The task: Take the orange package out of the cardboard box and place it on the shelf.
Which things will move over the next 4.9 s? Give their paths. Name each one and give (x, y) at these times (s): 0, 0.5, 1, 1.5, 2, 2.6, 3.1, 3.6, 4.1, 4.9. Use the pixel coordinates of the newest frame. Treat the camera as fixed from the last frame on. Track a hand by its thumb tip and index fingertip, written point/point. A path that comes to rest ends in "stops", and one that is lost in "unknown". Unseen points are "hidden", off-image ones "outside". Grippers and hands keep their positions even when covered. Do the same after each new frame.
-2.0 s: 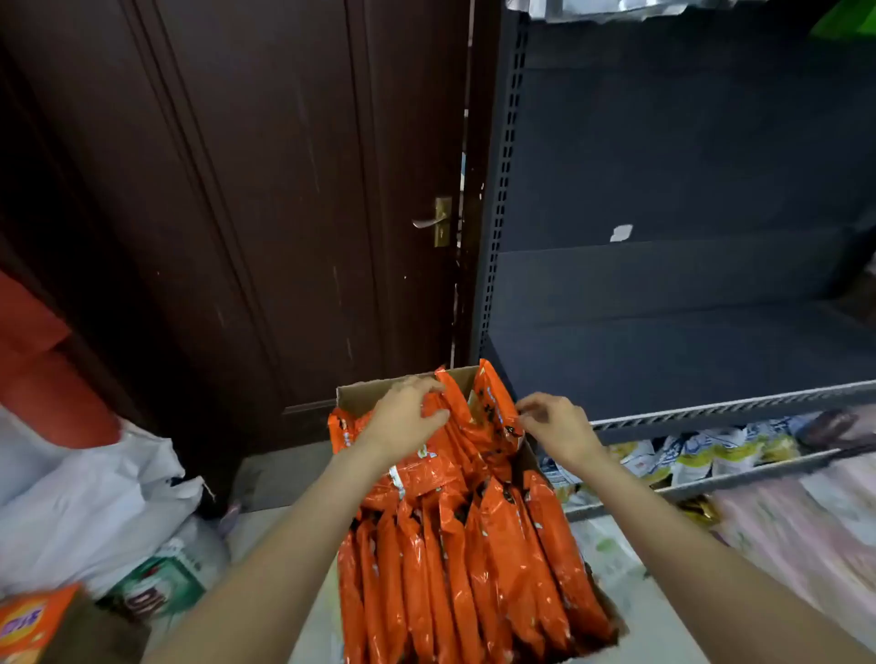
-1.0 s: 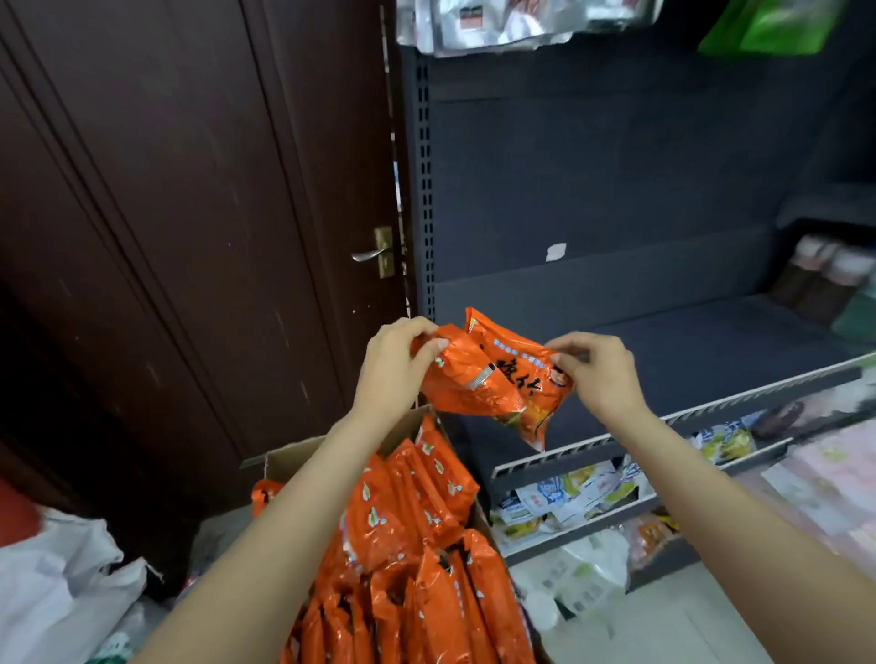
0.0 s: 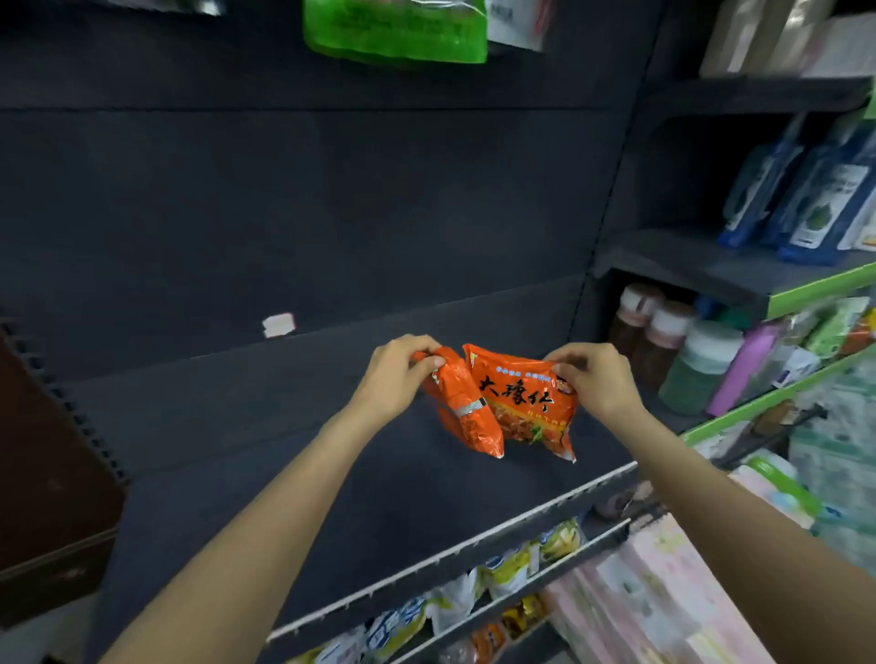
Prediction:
orange noodle packet: (524, 401) (559, 354) (551, 346) (549, 324) stops
orange noodle packet: (463, 403) (516, 356) (534, 362) (541, 369) (562, 362) (550, 362) (555, 346) stops
left hand: (439, 358)/(447, 361) (506, 318)/(514, 321) (522, 330)/(530, 330) (530, 337)/(544, 335) (555, 340)/(563, 324) (540, 341)/(534, 327) (497, 350)/(489, 340) outside/(62, 640) outside outside
right hand: (557, 366)/(541, 366) (578, 322)/(566, 326) (570, 314)/(561, 312) (546, 346)/(531, 306) (569, 344)/(571, 333) (563, 341)/(557, 324) (507, 350)/(497, 343) (187, 567)/(169, 563) outside outside

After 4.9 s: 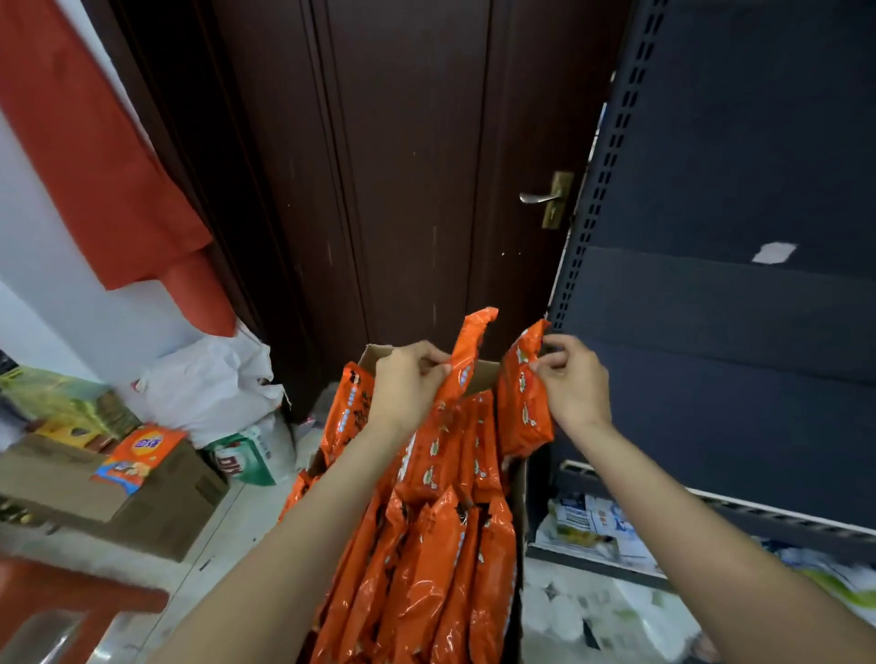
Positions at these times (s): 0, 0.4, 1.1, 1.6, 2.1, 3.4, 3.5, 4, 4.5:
orange noodle packet: (464, 359) (651, 350) outside outside outside outside stops
orange noodle packet: (523, 393) (672, 370) outside outside outside outside stops
left hand: (445, 363)/(451, 360) (639, 350)/(646, 351) outside outside outside outside outside (793, 452)/(766, 437) (478, 423)/(473, 410)
right hand: (534, 358)/(541, 335) (685, 342)/(691, 307) outside outside outside outside outside (840, 445)/(813, 430) (541, 413)/(521, 397)

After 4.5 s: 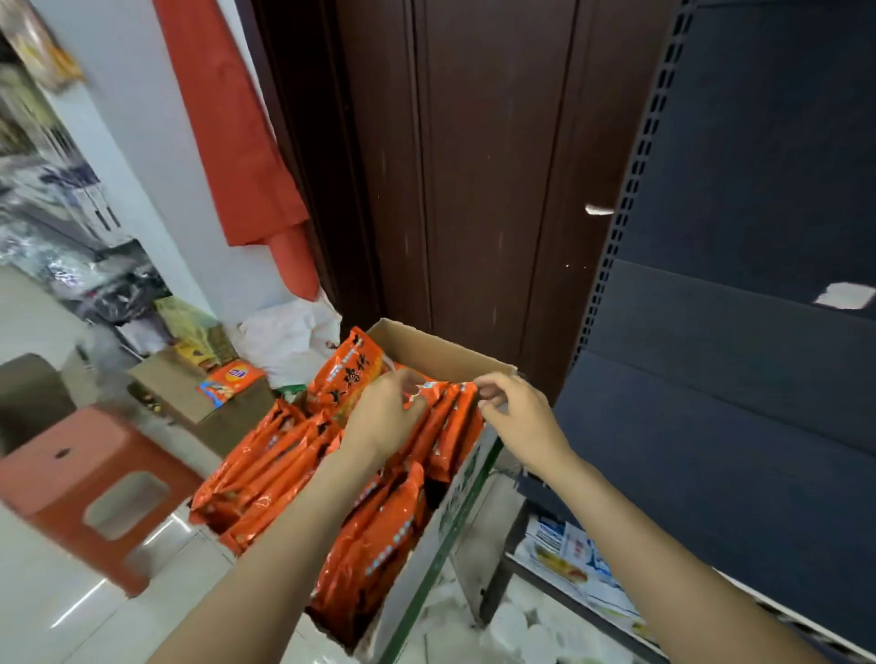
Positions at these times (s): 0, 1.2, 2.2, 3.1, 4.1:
pair of orange noodle packets: (452, 427) (396, 404) (837, 540) outside outside
left hand: (421, 394)/(424, 382) (394, 371)/(404, 347) outside outside outside
right hand: (483, 400)/(471, 381) (415, 351)/(410, 346) outside outside outside

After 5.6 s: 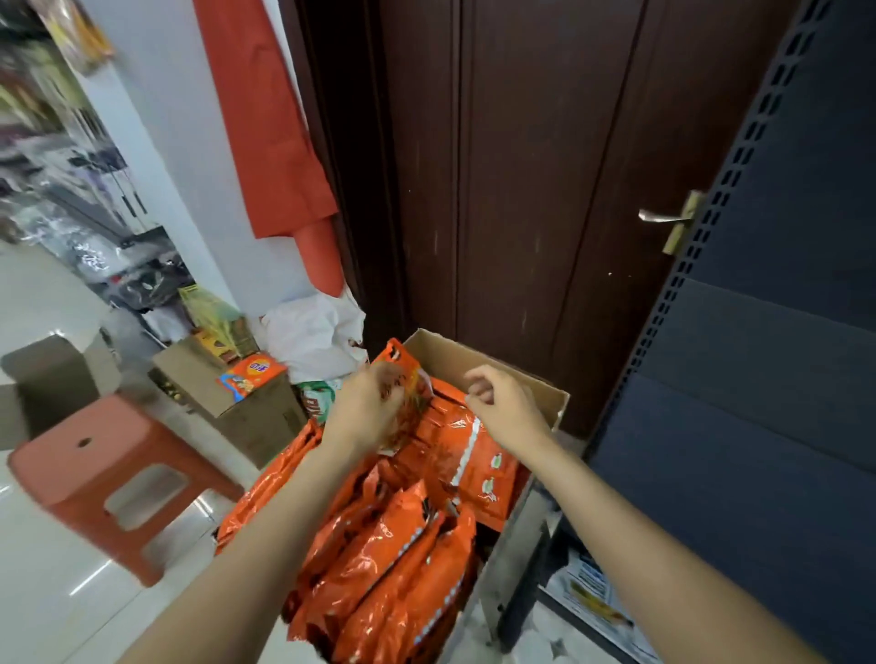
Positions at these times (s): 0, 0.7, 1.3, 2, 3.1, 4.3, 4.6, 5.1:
orange noodle packet: (404, 393) (387, 395) (420, 421) (447, 359) outside outside outside outside
orange noodle packet: (479, 463) (479, 463) (477, 458) (483, 390) outside outside outside outside
left hand: (398, 386)/(403, 372) (384, 367)/(395, 336) (440, 392)/(456, 365) (450, 346)/(466, 313) outside outside outside outside
right hand: (469, 396)/(462, 377) (398, 378)/(404, 341) (485, 422)/(505, 399) (514, 350)/(515, 348) outside outside outside outside

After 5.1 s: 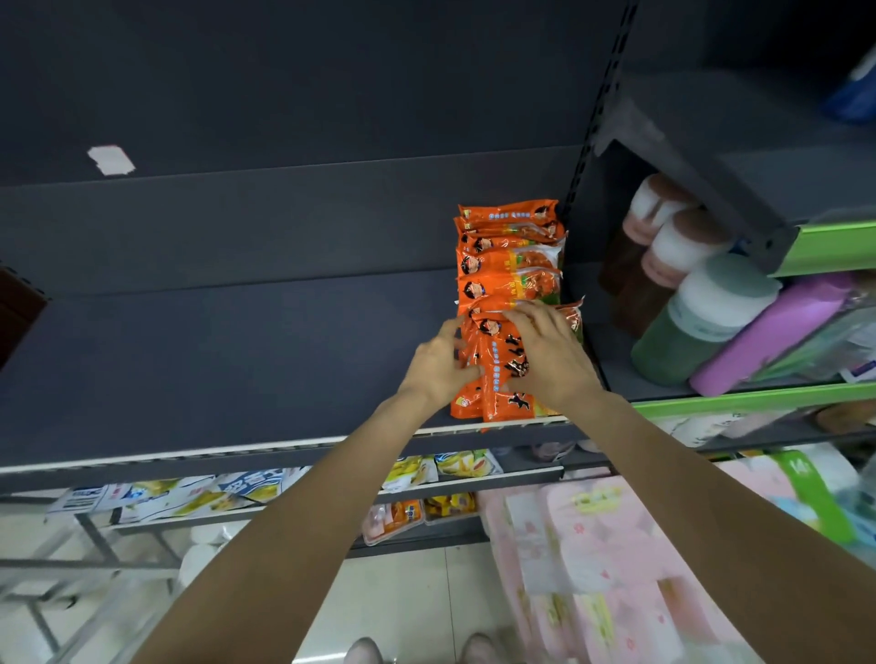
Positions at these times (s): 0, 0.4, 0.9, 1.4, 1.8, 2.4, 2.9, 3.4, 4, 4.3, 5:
pair of orange noodle packets: hidden hidden hidden hidden outside outside outside outside outside outside (255, 241)
pair of orange noodle packets: hidden hidden hidden hidden hidden outside outside outside outside (28, 431) (356, 270)
left hand: (484, 369)/(464, 314) (499, 382)/(483, 325) (425, 351)/(424, 322) outside outside outside outside outside outside outside (271, 202)/(278, 203)
right hand: (502, 382)/(506, 307) (515, 386)/(521, 305) (463, 350)/(457, 315) (53, 452)/(43, 421) outside outside outside outside outside (65, 328)/(45, 332) (395, 213)/(393, 214)

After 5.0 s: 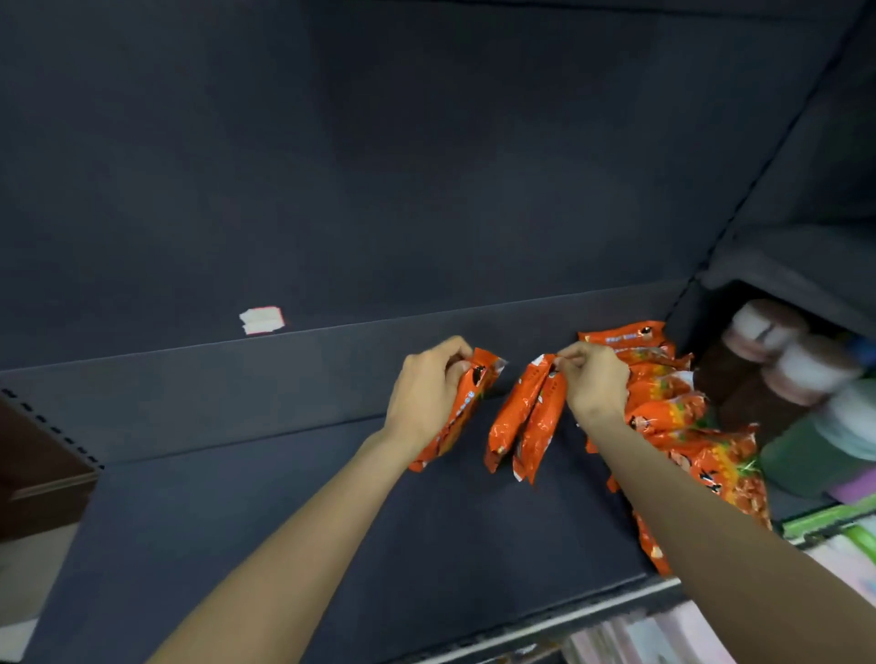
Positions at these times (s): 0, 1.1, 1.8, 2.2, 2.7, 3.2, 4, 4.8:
pair of orange noodle packets: (458, 407) (495, 372) (517, 361) (526, 356) (523, 365) (516, 384) hidden hidden
pair of orange noodle packets: (527, 416) (531, 393) (542, 393) (545, 393) (555, 396) (556, 417) hidden hidden
left hand: (461, 360)/(472, 362) (489, 372)/(488, 343) (519, 376)/(514, 341) (523, 374)/(518, 340) (503, 379)/(493, 354) (378, 462)/(370, 444) outside unknown
right hand: (566, 358)/(558, 356) (529, 375)/(532, 341) (525, 374)/(524, 334) (529, 372)/(532, 338) (528, 376)/(521, 345) (404, 460)/(394, 443) outside outside

